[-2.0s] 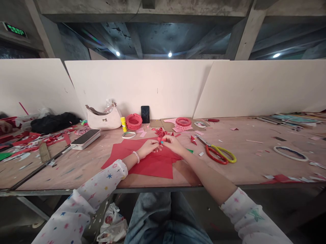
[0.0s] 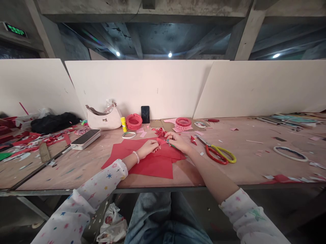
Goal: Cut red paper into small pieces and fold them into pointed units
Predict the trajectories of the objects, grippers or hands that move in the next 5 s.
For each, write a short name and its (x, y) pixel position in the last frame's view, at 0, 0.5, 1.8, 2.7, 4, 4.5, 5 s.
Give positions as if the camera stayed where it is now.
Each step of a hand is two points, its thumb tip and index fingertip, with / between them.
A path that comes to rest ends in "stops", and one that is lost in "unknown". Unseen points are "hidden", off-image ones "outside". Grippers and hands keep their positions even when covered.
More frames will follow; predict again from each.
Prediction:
right hand: (169, 142)/(165, 137) (163, 142)/(162, 145) (162, 145)/(161, 150) (161, 143)/(161, 147) (166, 143)/(164, 144) (166, 144)/(166, 148) (165, 143)/(163, 145)

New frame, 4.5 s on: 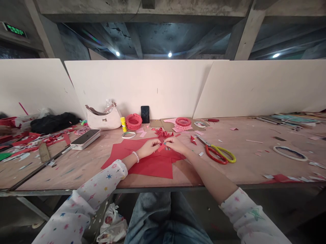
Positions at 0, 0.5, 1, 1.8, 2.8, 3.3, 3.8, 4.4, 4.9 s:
left hand: (161, 144)/(160, 148) (160, 142)/(158, 146) (160, 142)/(158, 147) (160, 144)/(159, 148) (161, 144)/(161, 147) (161, 143)/(161, 145) (159, 142)/(160, 140) (160, 143)/(161, 140) (161, 147)/(163, 142)
right hand: (166, 144)/(166, 148) (165, 143)/(163, 145) (164, 144)/(163, 145) (163, 147)/(163, 147) (165, 146)/(163, 147) (165, 145)/(163, 148) (165, 145)/(161, 141) stops

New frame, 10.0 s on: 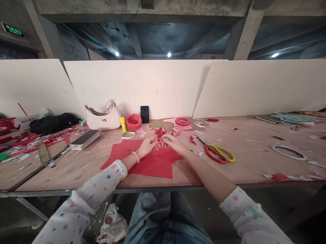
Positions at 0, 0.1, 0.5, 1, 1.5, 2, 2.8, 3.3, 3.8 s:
right hand: (163, 139)/(161, 140) (162, 140)/(162, 142) (162, 141)/(163, 144) (163, 140)/(163, 145) (164, 142)/(162, 143) (164, 142)/(161, 142) (163, 144)/(157, 144) stops

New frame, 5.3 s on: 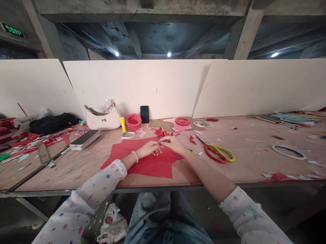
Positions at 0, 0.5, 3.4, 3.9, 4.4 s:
left hand: (162, 144)/(163, 149) (161, 144)/(160, 150) (155, 148)/(152, 149) (156, 144)/(152, 148) (157, 138)/(161, 140)
right hand: (162, 143)/(159, 142) (162, 143)/(161, 142) (161, 151)/(160, 151) (164, 139)/(162, 142) (161, 144)/(159, 141)

